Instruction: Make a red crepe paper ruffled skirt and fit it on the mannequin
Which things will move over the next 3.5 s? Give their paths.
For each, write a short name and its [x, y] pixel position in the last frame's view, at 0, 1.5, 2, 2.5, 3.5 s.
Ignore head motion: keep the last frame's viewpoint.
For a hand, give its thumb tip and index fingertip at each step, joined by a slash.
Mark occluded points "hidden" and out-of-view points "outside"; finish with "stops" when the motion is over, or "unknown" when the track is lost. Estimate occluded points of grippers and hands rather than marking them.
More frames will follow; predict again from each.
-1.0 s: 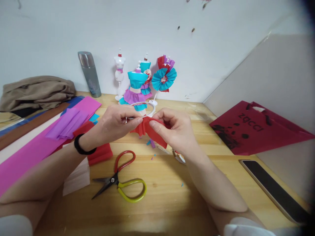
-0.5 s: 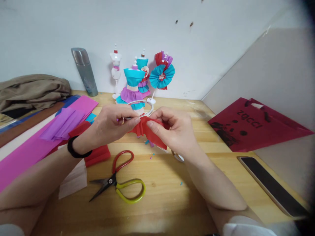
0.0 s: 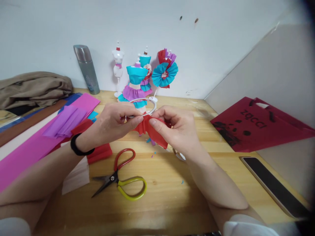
left hand: [142, 117]/[134, 128] [143, 118]/[135, 128] [143, 118]/[137, 128] [143, 119]/[135, 130] [148, 129]/[147, 130]

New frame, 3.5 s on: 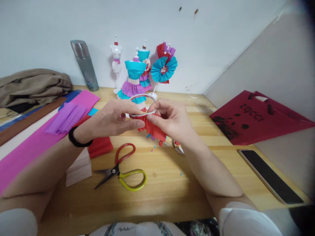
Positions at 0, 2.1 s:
white double-sided tape roll: [142, 105] [139, 99]
left hand: [146, 121]/[146, 124] [142, 111]/[137, 121]

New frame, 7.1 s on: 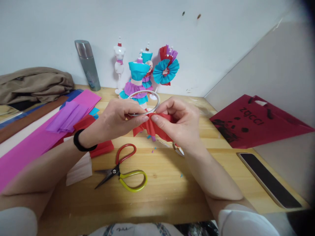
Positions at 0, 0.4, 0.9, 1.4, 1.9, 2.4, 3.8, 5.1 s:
red crepe paper strip: [152, 126] [153, 126] [153, 128] [149, 130] [148, 121] [149, 126] stops
white double-sided tape roll: [143, 103] [144, 103] [144, 105] [142, 110] [140, 102] [142, 103] [145, 104] [145, 104]
left hand: [147, 115]/[138, 126] [147, 117]/[144, 126] [149, 122]/[145, 129] unknown
right hand: [150, 115]/[157, 117] [150, 114]/[159, 116] [149, 118]/[152, 115] [144, 120]/[148, 118] [150, 114]/[156, 112] [148, 120]/[147, 123] [151, 117]/[150, 119] [152, 114]/[156, 120]

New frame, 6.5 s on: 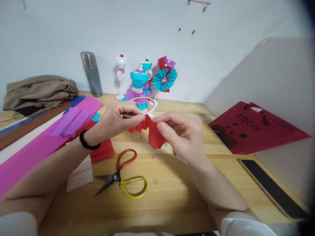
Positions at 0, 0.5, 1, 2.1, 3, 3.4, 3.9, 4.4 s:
red crepe paper strip: [151, 129] [144, 134] [147, 150] [151, 150] [149, 144] [149, 141] [155, 144] hidden
white double-sided tape roll: [141, 107] [147, 110] [146, 114] [145, 116] [142, 108] stops
left hand: [146, 117]/[142, 124] [148, 122]/[144, 129] [151, 131]/[145, 137] [151, 134]/[143, 139] unknown
right hand: [155, 124]/[152, 130] [155, 123]/[151, 120] [158, 129]/[154, 130] [158, 130]/[155, 133] [156, 121]/[157, 126] [155, 123]/[153, 127] [161, 127]/[163, 134] [155, 125]/[156, 129]

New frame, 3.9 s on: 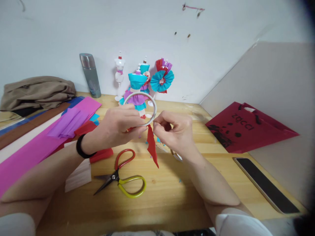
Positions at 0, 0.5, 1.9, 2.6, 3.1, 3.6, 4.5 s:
red crepe paper strip: [152, 143] hidden hidden [102, 117] [110, 112] [102, 106] [103, 106]
white double-sided tape roll: [140, 109] [138, 108] hidden [131, 96] [133, 94] [125, 84] [126, 83]
scissors with red and yellow handles: [117, 176] [117, 176] [117, 176] [117, 176] [114, 178] [135, 149] [134, 130]
white tape backing strip: hidden hidden [155, 111] [129, 110] [129, 105] [129, 100] [131, 99]
right hand: [158, 126]/[159, 133] [153, 124]/[153, 129] [162, 117]/[166, 118] [153, 134]/[148, 135] [130, 174]/[118, 170] [141, 162]/[131, 148] [145, 121]/[130, 138]

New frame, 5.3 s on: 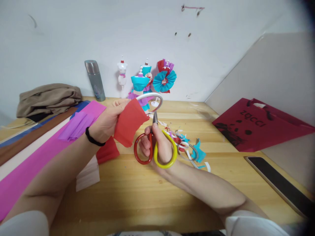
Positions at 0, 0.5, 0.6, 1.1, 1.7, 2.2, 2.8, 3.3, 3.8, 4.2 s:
red crepe paper strip: [130, 122] [111, 107] [107, 104] [120, 115] [132, 123] [137, 121] [145, 124] [148, 129] [153, 133] [152, 131]
white double-sided tape roll: [149, 103] [132, 85] [128, 81] [137, 92] [140, 102] [134, 91] [143, 111] [145, 114] [146, 119] [148, 116]
scissors with red and yellow handles: [155, 129] [125, 182] [122, 184] [123, 177] stops
white tape backing strip: [151, 113] [145, 139] [145, 139] [145, 139] [145, 139] hidden hidden hidden hidden hidden
right hand: [150, 119]/[144, 133] [131, 186]/[129, 175] [131, 192]/[128, 181] [150, 141]/[150, 144] [168, 116]/[165, 119] [139, 127]/[139, 106] [152, 124]/[152, 125] [153, 124]/[155, 128] [154, 122]/[159, 124] [155, 125]/[160, 126]

